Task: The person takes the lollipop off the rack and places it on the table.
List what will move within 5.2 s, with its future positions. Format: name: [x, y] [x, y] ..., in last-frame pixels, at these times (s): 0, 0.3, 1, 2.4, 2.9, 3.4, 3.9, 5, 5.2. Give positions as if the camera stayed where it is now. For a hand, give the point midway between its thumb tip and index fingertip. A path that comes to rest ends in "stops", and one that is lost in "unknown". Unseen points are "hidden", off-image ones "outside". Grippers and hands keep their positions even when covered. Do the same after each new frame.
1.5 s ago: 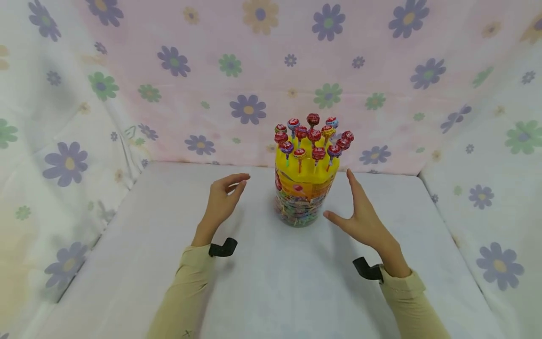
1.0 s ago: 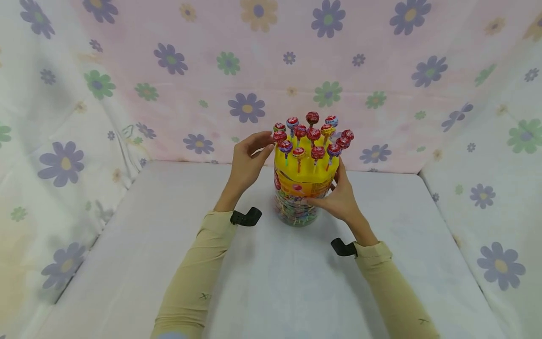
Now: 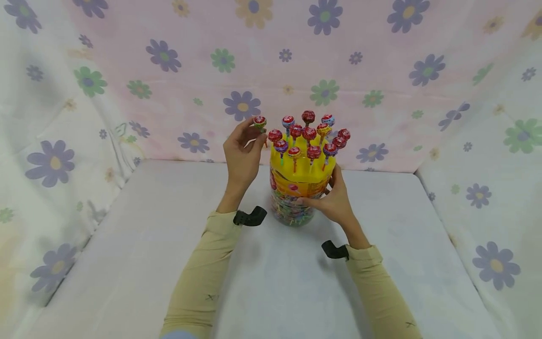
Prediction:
green lollipop with red stick: [259, 122] [253, 138] [245, 173] [239, 187] stops
red lollipop with yellow stick: [274, 136] [274, 136] [274, 136] [274, 136] [274, 136] [275, 136] [274, 134] [235, 157] [229, 166]
left hand: [257, 127] [250, 142] [240, 177] [235, 178] [255, 152] [268, 142] [268, 139] [230, 162] [225, 170]

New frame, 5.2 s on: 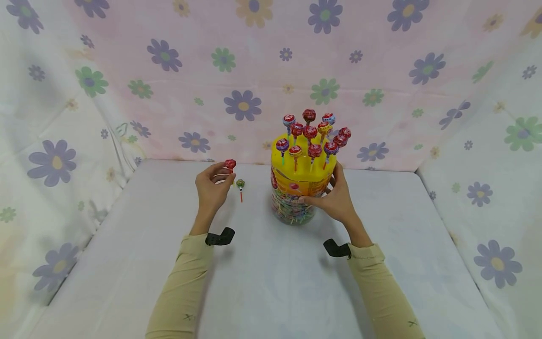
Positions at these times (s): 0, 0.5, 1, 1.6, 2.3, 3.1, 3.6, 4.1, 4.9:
red lollipop with yellow stick: [230, 165] [227, 179] [229, 184] stops
purple lollipop with green stick: [282, 145] [282, 145] [282, 145] [282, 145] [282, 145] [283, 146] [283, 144] [263, 144] [229, 186]
left hand: [226, 169] [223, 183] [224, 187] [226, 187] [237, 162] [275, 151] [276, 147] [257, 148] [222, 190]

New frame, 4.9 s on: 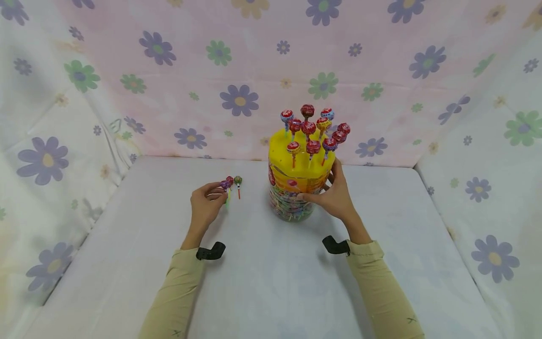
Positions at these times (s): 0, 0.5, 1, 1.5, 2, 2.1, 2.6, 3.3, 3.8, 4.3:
blue lollipop with green stick: [286, 116] [286, 116] [286, 116] [286, 116] [286, 116] [286, 116] [286, 116] [286, 107] [260, 117] [232, 143]
left hand: [220, 188] [213, 190] [214, 184] [213, 184] [231, 159] [238, 153] [269, 127] [278, 114] [255, 123] [228, 148]

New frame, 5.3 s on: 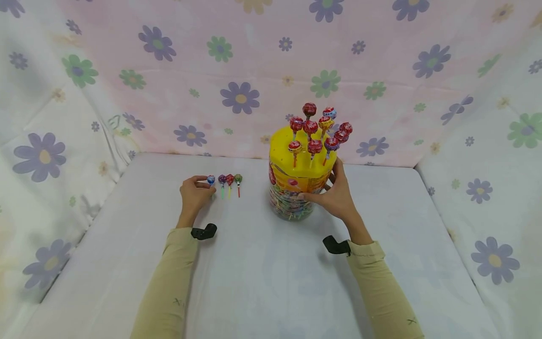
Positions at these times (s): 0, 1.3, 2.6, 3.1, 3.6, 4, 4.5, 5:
red lollipop with green stick: [296, 123] [296, 123] [297, 123] [287, 114] [247, 131] [222, 157] [207, 178] [204, 179]
left hand: [205, 183] [218, 163] [288, 130] [279, 119] [242, 137] [217, 161] [201, 181] [197, 183]

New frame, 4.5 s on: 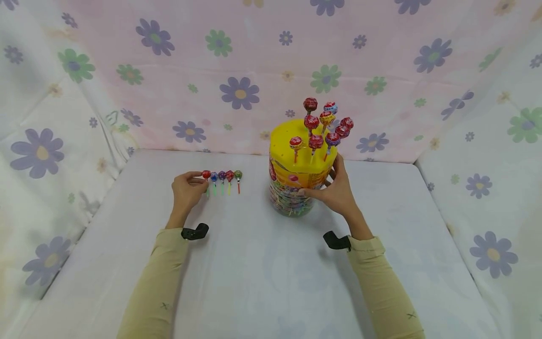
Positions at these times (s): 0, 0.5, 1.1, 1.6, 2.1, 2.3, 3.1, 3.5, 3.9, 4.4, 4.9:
orange lollipop with red stick: [296, 142] [296, 142] [296, 142] [296, 142] [296, 142] [296, 142] [292, 141] [259, 148] [219, 161] [199, 179] [196, 179]
left hand: [200, 178] [197, 180] [197, 177] [225, 158] [273, 151] [282, 150] [286, 146] [254, 152] [215, 165] [194, 182] [189, 182]

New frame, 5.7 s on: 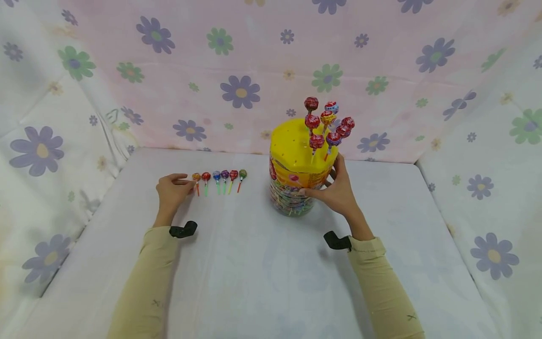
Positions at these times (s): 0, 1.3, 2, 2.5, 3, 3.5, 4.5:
dark brown lollipop with green stick: [311, 103] [311, 103] [313, 104] [296, 96] [231, 116] [204, 148] [187, 177]
left hand: [186, 178] [276, 126] [305, 110] [292, 103] [229, 122] [199, 152] [181, 182]

